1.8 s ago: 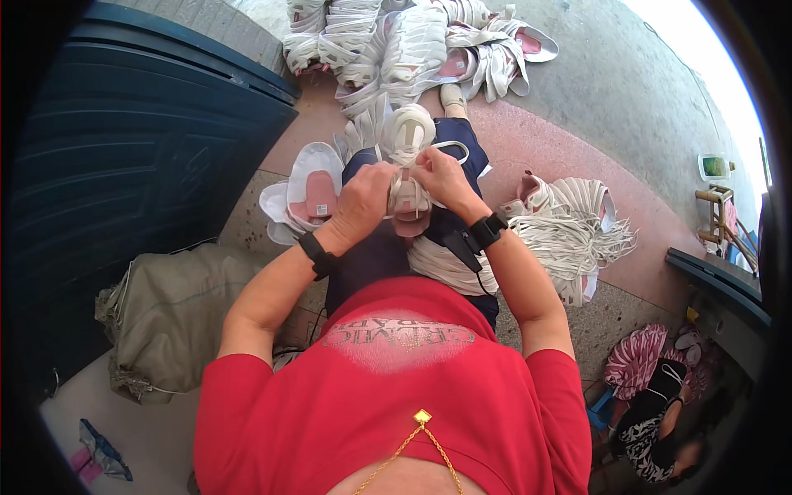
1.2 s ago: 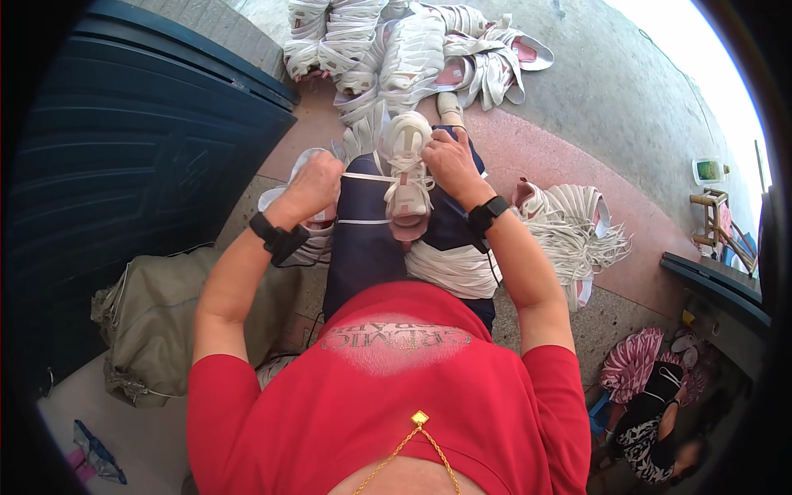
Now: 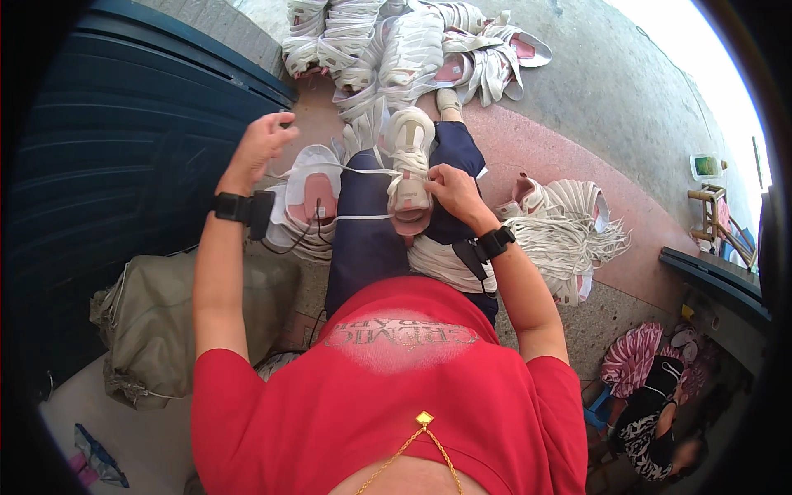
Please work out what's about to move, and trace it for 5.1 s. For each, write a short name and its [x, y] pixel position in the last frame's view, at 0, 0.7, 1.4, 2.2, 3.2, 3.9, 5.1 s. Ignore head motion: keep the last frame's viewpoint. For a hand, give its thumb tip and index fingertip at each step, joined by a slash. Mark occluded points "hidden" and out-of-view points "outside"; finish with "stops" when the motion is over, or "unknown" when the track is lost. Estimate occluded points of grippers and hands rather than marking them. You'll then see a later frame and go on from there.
left hand: [296, 128]/[294, 119] [400, 152]/[402, 149] [275, 123]/[279, 129] [400, 205]/[401, 201] [372, 175]/[372, 169] [378, 191]/[380, 191] [389, 190]/[385, 185]
right hand: [429, 186]/[433, 182] [504, 190]/[492, 189] [693, 270]/[694, 267] [441, 198]/[436, 197] [449, 181]/[448, 177] [439, 200]/[437, 199] [435, 190]/[439, 186]

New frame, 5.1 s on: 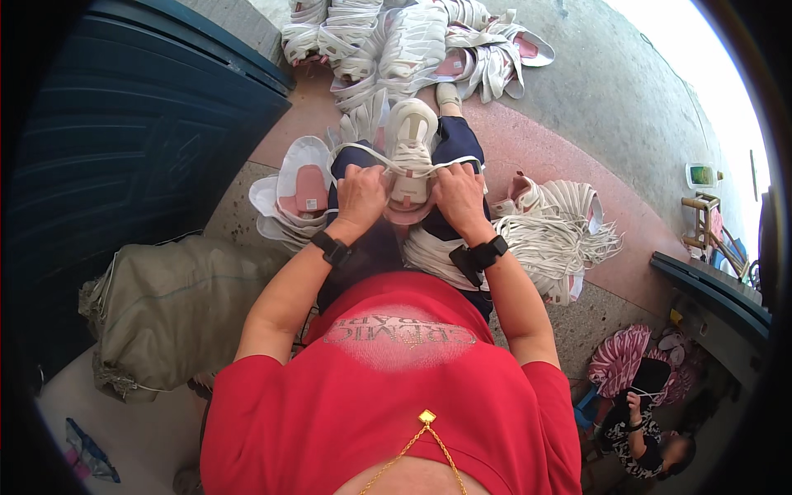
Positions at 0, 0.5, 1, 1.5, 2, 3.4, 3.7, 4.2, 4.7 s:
white and pink shoe upper: [410, 167] [412, 179] [414, 178] [412, 179] [410, 172] [409, 181] [404, 188] [411, 172] [408, 172]
flat white shoelace: [411, 161] [434, 172] [424, 166] [434, 182] [413, 163] [419, 176] [413, 170] [412, 166] [409, 164]
left hand: [388, 185]/[384, 180] [435, 156]/[435, 144] [443, 160]/[442, 139] [424, 153]/[423, 146] [392, 175]/[387, 170] [419, 182]/[431, 164] [413, 136]/[424, 139] [344, 139]/[349, 146] [382, 179]/[382, 186]
right hand: [435, 186]/[439, 182] [437, 187]/[435, 181] [433, 191]/[430, 181] [660, 156]/[644, 150] [407, 195]/[411, 199] [593, 87]/[590, 129] [655, 97]/[642, 118] [456, 193]/[452, 193] [430, 192]/[433, 190]

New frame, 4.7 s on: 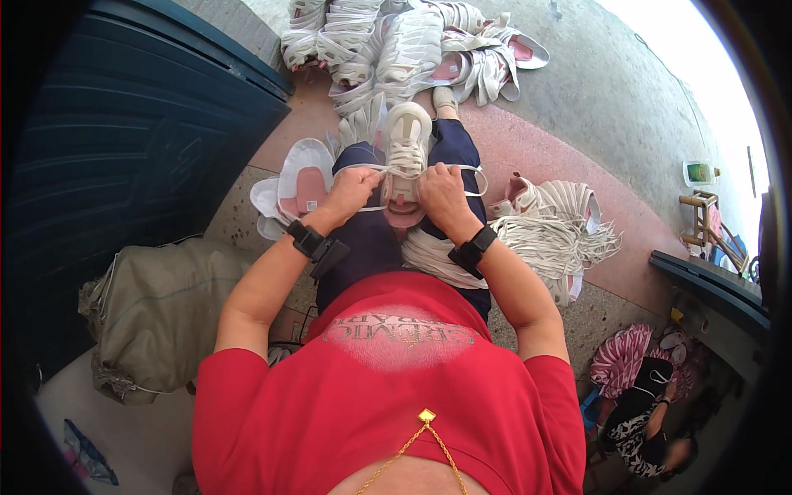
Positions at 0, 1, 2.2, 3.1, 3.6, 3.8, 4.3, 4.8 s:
flat white shoelace: [406, 161] [406, 158] [419, 169] [402, 160] [420, 152] [413, 152] [407, 164] [407, 161]
left hand: [380, 176]/[380, 183] [387, 186]/[380, 182] [414, 157]/[417, 150] [386, 156]/[389, 145] [427, 182]/[430, 183] [402, 139]/[408, 146] [371, 168]/[375, 166] [378, 180]/[375, 182]
right hand: [427, 188]/[429, 186] [425, 184]/[433, 182] [495, 124]/[486, 124] [466, 144]/[456, 152] [474, 107]/[462, 118] [516, 103]/[499, 108] [442, 202]/[439, 198] [438, 185]/[437, 178]

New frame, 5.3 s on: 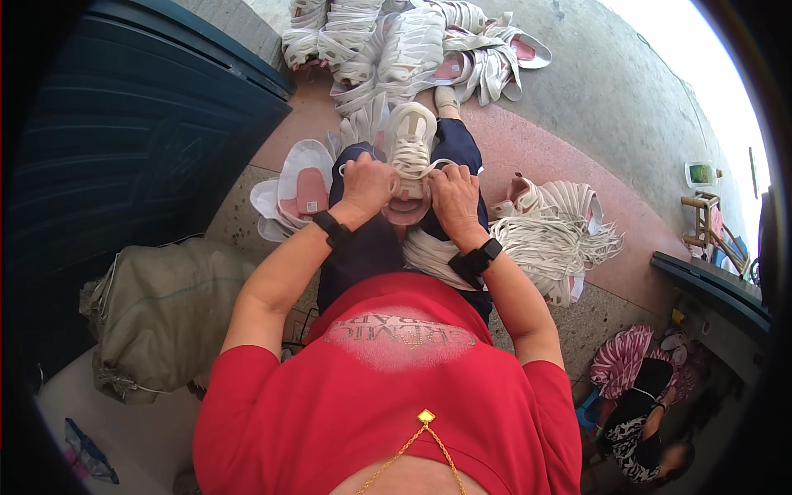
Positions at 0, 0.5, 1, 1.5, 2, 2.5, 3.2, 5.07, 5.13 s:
white and pink shoe upper: [306, 181] [306, 181] [306, 181] [296, 177] [223, 160] [314, 190] [394, 196] [418, 180] [418, 180]
left hand: [393, 186]/[386, 185] [377, 171]/[381, 166] [409, 131]/[407, 130] [285, 164]/[281, 166] [235, 155]/[228, 156] [311, 191]/[321, 194] [365, 206]/[360, 178] [441, 261]/[441, 255] [438, 264]/[438, 257]
right hand: [429, 185]/[434, 182] [441, 185]/[438, 180] [424, 137]/[425, 131] [482, 143]/[486, 138] [284, 182]/[290, 164] [346, 201]/[341, 192] [432, 189]/[412, 188] [473, 255]/[473, 252] [469, 272]/[472, 269]

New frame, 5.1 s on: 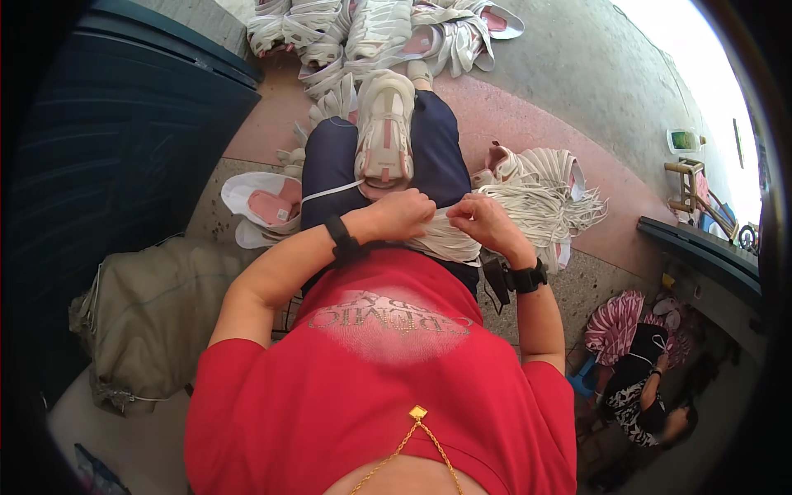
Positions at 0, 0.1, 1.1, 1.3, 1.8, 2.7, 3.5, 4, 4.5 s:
white and pink shoe upper: [385, 136] [385, 136] [385, 136] [385, 136] [388, 121] [388, 121] [398, 117] [400, 10] [390, 130]
flat white shoelace: [443, 213] [443, 212] [417, 151] [393, 119] [394, 111] [386, 108] [392, 109] [388, 90] [399, 118]
left hand: [423, 229]/[422, 223] [420, 233]/[419, 226] [400, 137]/[396, 146] [388, 108]/[386, 120] [383, 115]/[381, 107] [376, 107]/[382, 98] [120, 137]/[121, 131] [62, 169]/[57, 167] [383, 125]/[383, 126]
right hand: [454, 221]/[455, 218] [453, 238]/[455, 235] [435, 149]/[433, 129] [390, 125]/[383, 131] [406, 115]/[408, 119] [394, 114]/[395, 114] [583, 156]/[577, 148] [726, 190]/[722, 175] [454, 161]/[450, 149]

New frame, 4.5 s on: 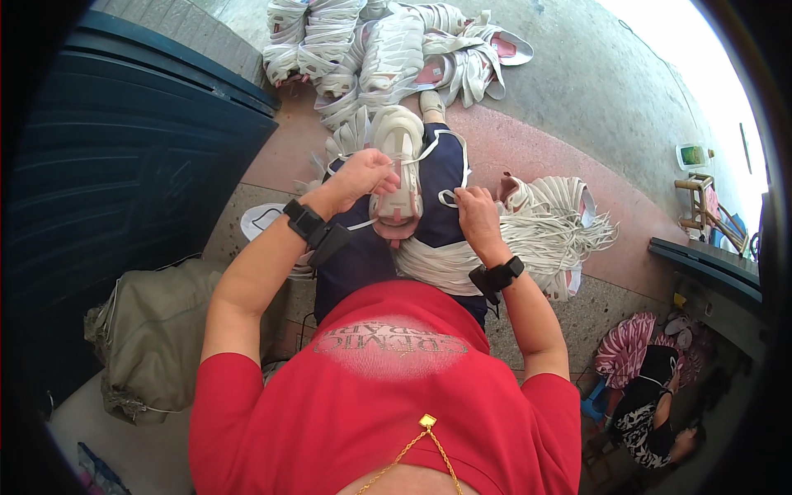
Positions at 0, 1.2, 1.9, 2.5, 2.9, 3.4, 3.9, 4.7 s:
flat white shoelace: [407, 162] [414, 149] [412, 153] [413, 155] [417, 150] [393, 164] [382, 152] [389, 144]
left hand: [392, 171]/[392, 171] [406, 159]/[407, 158] [398, 156]/[400, 152] [408, 169]/[403, 169] [410, 170]/[402, 168] [348, 175]/[352, 172] [373, 159]/[372, 160] [377, 159]/[378, 157]
right hand: [461, 203]/[457, 191] [426, 163]/[428, 167] [417, 158]/[421, 157] [418, 178]/[423, 171] [418, 174]/[419, 170] [360, 226]/[360, 221] [389, 153]/[403, 155] [401, 143]/[402, 152]

